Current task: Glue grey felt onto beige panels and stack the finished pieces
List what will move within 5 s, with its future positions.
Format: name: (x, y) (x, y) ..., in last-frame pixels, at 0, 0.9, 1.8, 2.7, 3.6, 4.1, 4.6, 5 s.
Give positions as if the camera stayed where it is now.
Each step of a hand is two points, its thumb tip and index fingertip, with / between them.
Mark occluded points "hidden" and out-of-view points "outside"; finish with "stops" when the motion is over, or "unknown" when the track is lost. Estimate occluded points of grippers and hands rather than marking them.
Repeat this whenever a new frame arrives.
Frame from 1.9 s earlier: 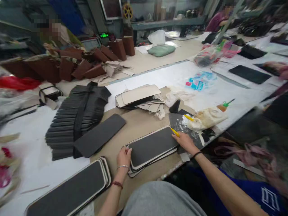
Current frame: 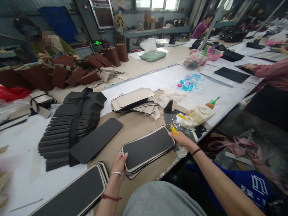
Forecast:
yellow-handled glue brush: (176, 134) (172, 141) (180, 147) (176, 143) (173, 140) stops
beige panel faced with grey felt: (148, 148) hidden (146, 150) (147, 153) (149, 150) (146, 153) stops
right hand: (168, 133)/(170, 138) (165, 133)/(166, 137) (171, 142)/(173, 144) (168, 140)/(170, 144) (167, 141)/(169, 143) (168, 139)/(170, 144) (168, 142)/(171, 144) (168, 141)/(172, 144)

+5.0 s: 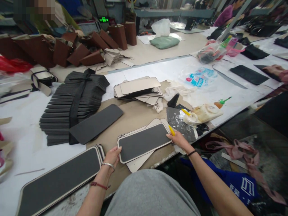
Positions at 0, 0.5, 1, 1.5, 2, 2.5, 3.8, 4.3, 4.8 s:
yellow-handled glue brush: (174, 135) (176, 134) (132, 146) (105, 156) (166, 128) (172, 132) (140, 150) (139, 147) (146, 151)
beige panel faced with grey felt: (144, 142) (147, 139) (98, 158) (61, 181) (59, 184) stops
rounded beige panel: (145, 147) (145, 147) (145, 147) (145, 147) (141, 146) (146, 138) stops
left hand: (123, 148)/(123, 147) (122, 147)/(120, 149) (47, 182)/(50, 181) (3, 206)/outside (129, 164)/(125, 168) (127, 153)/(127, 151) (130, 159)/(137, 155) (130, 161)/(134, 158) (129, 161)/(134, 159)
right hand: (167, 135)/(171, 138) (167, 135)/(171, 136) (120, 149)/(128, 149) (98, 158)/(103, 160) (160, 125)/(161, 129) (167, 128)/(166, 133) (140, 149)/(138, 148) (139, 145)/(139, 144) (145, 149)/(145, 148)

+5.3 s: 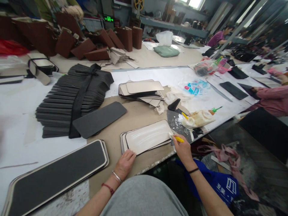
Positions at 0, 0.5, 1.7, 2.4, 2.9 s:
yellow-handled glue brush: (177, 138) (155, 144) (174, 127) (172, 135) (158, 144)
right hand: (175, 137)/(174, 137) (149, 144)/(149, 144) (171, 128)/(169, 128) (173, 134)/(170, 133) (154, 144)/(152, 144)

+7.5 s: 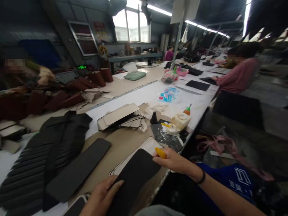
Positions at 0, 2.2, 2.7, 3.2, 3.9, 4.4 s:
yellow-handled glue brush: (163, 155) (132, 153) (144, 144) (160, 141) (163, 154) (161, 148)
grey felt sheet: (133, 180) (118, 154) (131, 148) (137, 162) (137, 176) (138, 163)
grey felt sheet: (127, 188) hidden hidden (69, 178) stops
right hand: (152, 159)/(155, 165) (130, 165)/(135, 167) (139, 151)/(140, 155) (150, 145)/(152, 148) (158, 154)/(159, 156) (157, 148)/(160, 148)

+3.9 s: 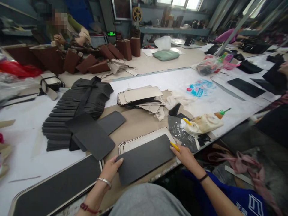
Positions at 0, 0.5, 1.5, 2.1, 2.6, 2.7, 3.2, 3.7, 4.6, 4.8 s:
yellow-handled glue brush: (178, 150) (176, 143) (175, 140) (174, 139) (176, 140) (176, 141) (170, 144) stops
rounded beige panel: (148, 143) (148, 143) (148, 143) (148, 143) (151, 145) (151, 145) (143, 149) (143, 149) (141, 150) (141, 151)
grey felt sheet: (146, 158) (149, 147) (150, 146) (150, 146) (149, 146) (149, 147) (142, 151) stops
left hand: (126, 158)/(124, 160) (128, 147)/(126, 152) (127, 149)/(126, 152) (128, 152)/(125, 154) (129, 151)/(126, 153) (129, 151)/(125, 153) (121, 154)/(118, 154) unknown
right hand: (172, 148)/(172, 150) (172, 141)/(174, 142) (171, 140)/(175, 143) (170, 139)/(174, 142) (171, 139)/(175, 142) (171, 140)/(175, 142) (165, 144)/(168, 146) stops

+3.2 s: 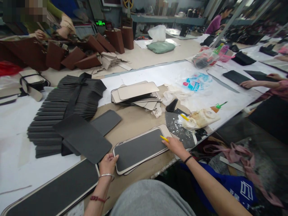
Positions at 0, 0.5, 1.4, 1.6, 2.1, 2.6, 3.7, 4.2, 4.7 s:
yellow-handled glue brush: (168, 142) (168, 141) (168, 140) (167, 140) (168, 140) (162, 142) (157, 142) (156, 143) (172, 135)
right hand: (163, 141)/(166, 143) (163, 141)/(166, 143) (162, 141)/(167, 143) (163, 140)/(166, 142) (163, 140)/(168, 142) (156, 140)/(157, 140) (150, 142)/(153, 140) (150, 142)/(152, 141) (167, 134)/(169, 135)

